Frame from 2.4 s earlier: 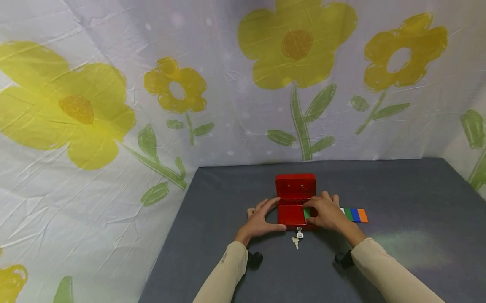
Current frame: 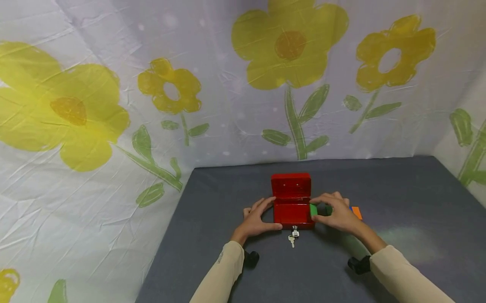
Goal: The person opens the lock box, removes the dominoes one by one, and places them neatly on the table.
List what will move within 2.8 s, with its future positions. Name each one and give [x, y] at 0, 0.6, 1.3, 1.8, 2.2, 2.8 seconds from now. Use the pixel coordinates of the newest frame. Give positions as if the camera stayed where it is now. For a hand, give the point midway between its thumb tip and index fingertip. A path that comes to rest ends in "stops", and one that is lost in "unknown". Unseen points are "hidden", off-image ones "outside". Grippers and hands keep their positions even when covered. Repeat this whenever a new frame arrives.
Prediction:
green domino: [314, 211] [323, 211] [340, 210] [356, 212] [363, 212] [366, 213]
right hand: [306, 210] [315, 210] [333, 209] [347, 211] [354, 211] [356, 212]

